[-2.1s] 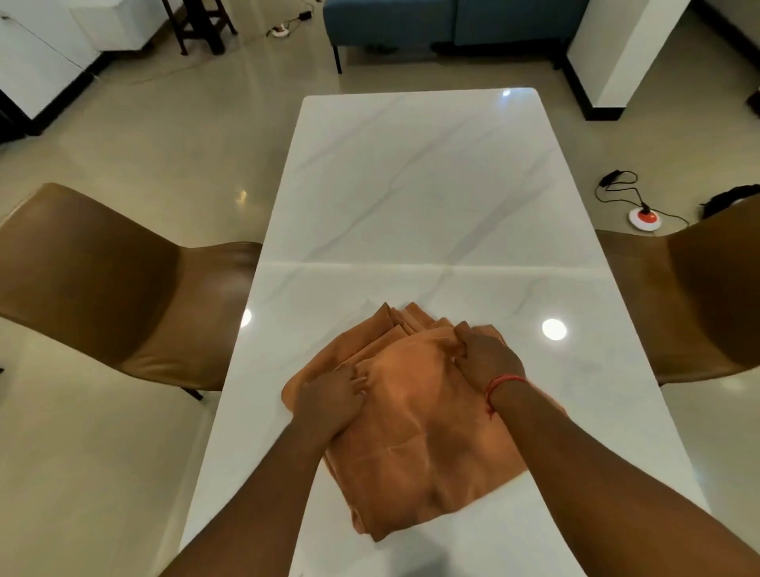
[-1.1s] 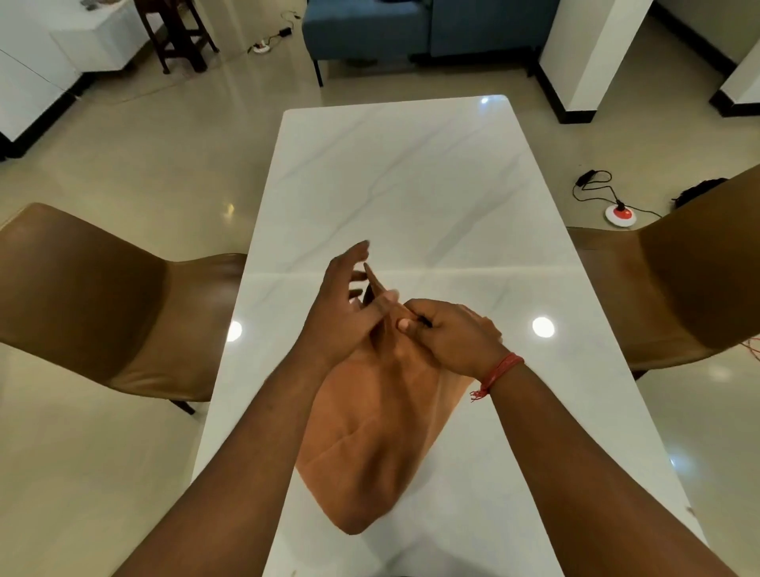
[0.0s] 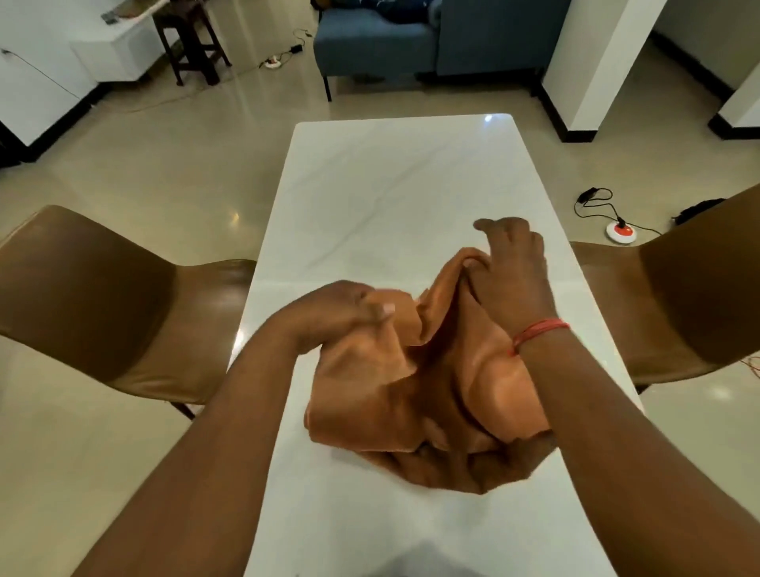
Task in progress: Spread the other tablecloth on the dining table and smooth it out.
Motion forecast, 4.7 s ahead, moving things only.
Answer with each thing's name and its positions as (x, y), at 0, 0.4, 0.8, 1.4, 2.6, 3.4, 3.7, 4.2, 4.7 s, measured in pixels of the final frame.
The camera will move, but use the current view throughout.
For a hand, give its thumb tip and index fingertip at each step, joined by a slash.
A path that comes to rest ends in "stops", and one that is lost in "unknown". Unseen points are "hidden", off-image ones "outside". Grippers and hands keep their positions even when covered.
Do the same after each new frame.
orange-brown tablecloth: (433, 387) (416, 377) (415, 365) (447, 336) (431, 305) (434, 345) (433, 377) (441, 388) (449, 409)
left hand: (398, 300)/(391, 307) (396, 256)/(404, 246) (355, 235)/(360, 230) (230, 258)/(224, 242) (261, 233)/(269, 221) (365, 406)/(334, 375) (351, 454)/(325, 442) (431, 387)/(412, 361) (373, 262)/(383, 283)
right hand: (479, 265)/(471, 240) (384, 291)/(399, 270) (451, 260)/(440, 247) (551, 271)/(544, 262) (585, 258)/(575, 252) (461, 405)/(473, 379) (488, 488)/(494, 487) (482, 339)/(502, 335) (467, 358)/(447, 351)

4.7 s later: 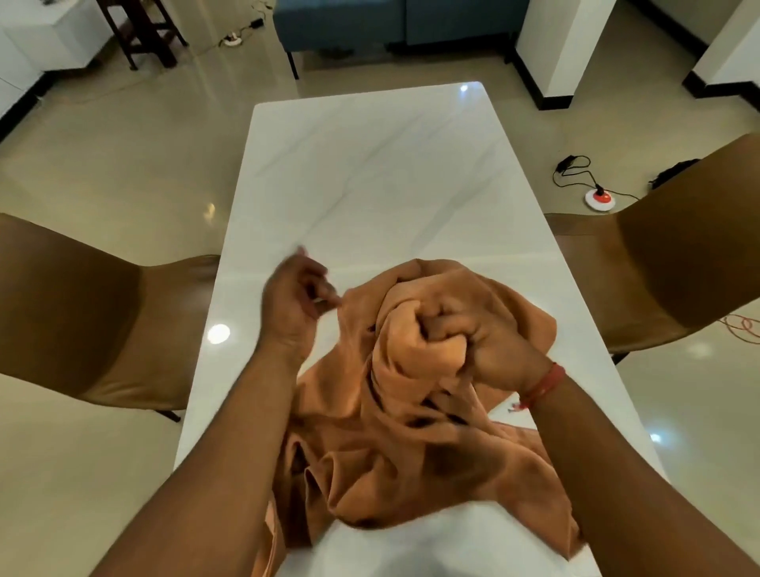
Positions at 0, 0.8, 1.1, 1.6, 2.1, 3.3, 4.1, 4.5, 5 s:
orange-brown tablecloth: (416, 404) (431, 436) (410, 417) (418, 450) (418, 424) (402, 389) (437, 442) (439, 443) (417, 424)
left hand: (325, 253)/(338, 275) (361, 336)/(366, 338) (294, 249)/(310, 245) (389, 324)/(401, 300) (363, 301)/(342, 308) (260, 266)/(268, 273) (266, 270)/(266, 296) (267, 307)/(240, 291) (197, 275)/(219, 268)
right hand: (432, 349)/(412, 343) (471, 278)/(460, 259) (429, 299)/(407, 304) (429, 307)/(417, 267) (460, 176)/(472, 187) (493, 159)/(505, 117) (502, 310)/(508, 300) (462, 232)/(441, 229) (534, 231)/(513, 229)

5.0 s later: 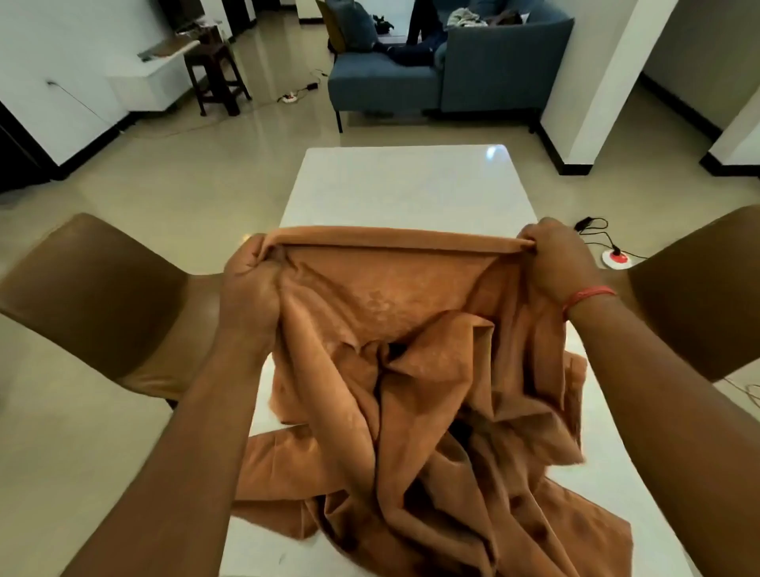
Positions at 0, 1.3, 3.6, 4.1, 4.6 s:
orange-brown tablecloth: (427, 399) (406, 422) (391, 300) (377, 332) (359, 377)
left hand: (278, 252)/(295, 247) (331, 299)/(324, 298) (330, 341)/(314, 337) unknown
right hand: (536, 255)/(519, 254) (418, 297)/(429, 268) (475, 353)/(494, 350) unknown

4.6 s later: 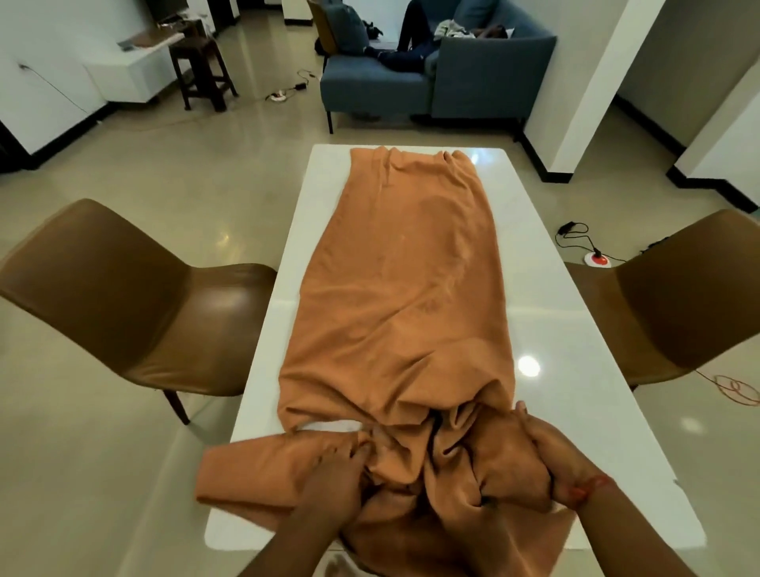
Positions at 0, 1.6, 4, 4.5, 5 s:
orange-brown tablecloth: (401, 357) (406, 398) (410, 277) (384, 250) (380, 242)
left hand: (378, 471)/(374, 434) outside (370, 240)/(378, 229) (349, 185)/(349, 176) (348, 228)/(353, 216)
right hand: (514, 406)/(490, 419) (319, 531)/(336, 491) unknown

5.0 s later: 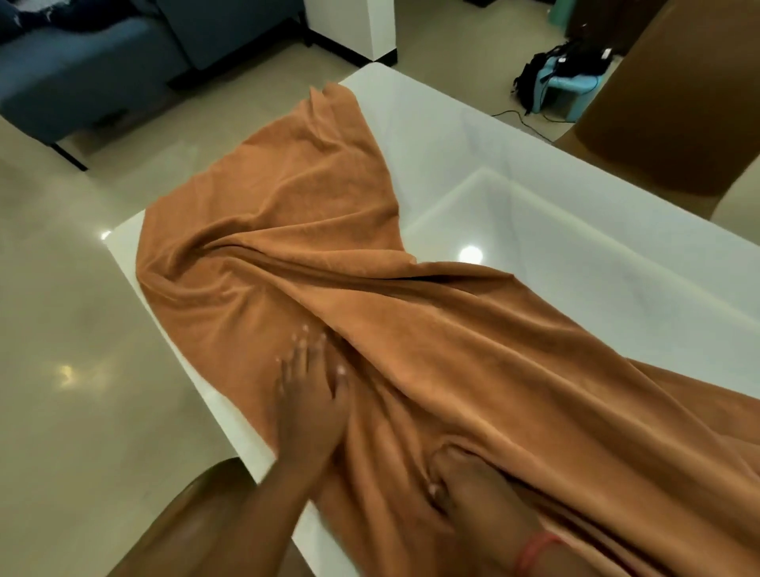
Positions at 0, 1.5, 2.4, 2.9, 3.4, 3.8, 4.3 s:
orange-brown tablecloth: (416, 351) outside outside outside outside outside outside
left hand: (340, 370)/(323, 337) outside outside outside outside outside outside
right hand: (432, 479)/(430, 472) outside outside outside outside outside outside

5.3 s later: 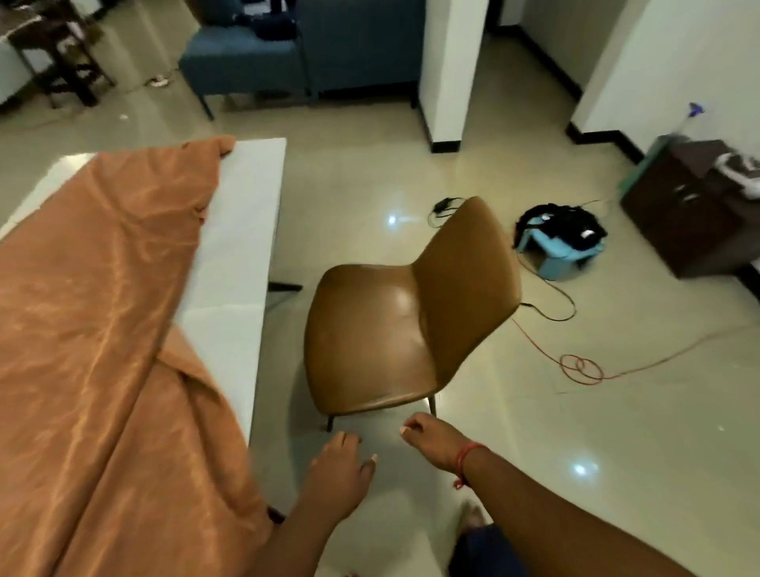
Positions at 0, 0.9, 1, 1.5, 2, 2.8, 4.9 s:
left hand: (374, 454)/(361, 442) (487, 195)/(460, 207) (479, 182)/(452, 196) (447, 153)/(421, 164) (371, 137)/(346, 157) (256, 132)/(247, 139) unknown
right hand: (399, 430)/(402, 437) (547, 231)/(543, 234) (540, 219)/(537, 222) (484, 160)/(475, 156) (393, 134)/(380, 132) (269, 100)/(253, 106) unknown

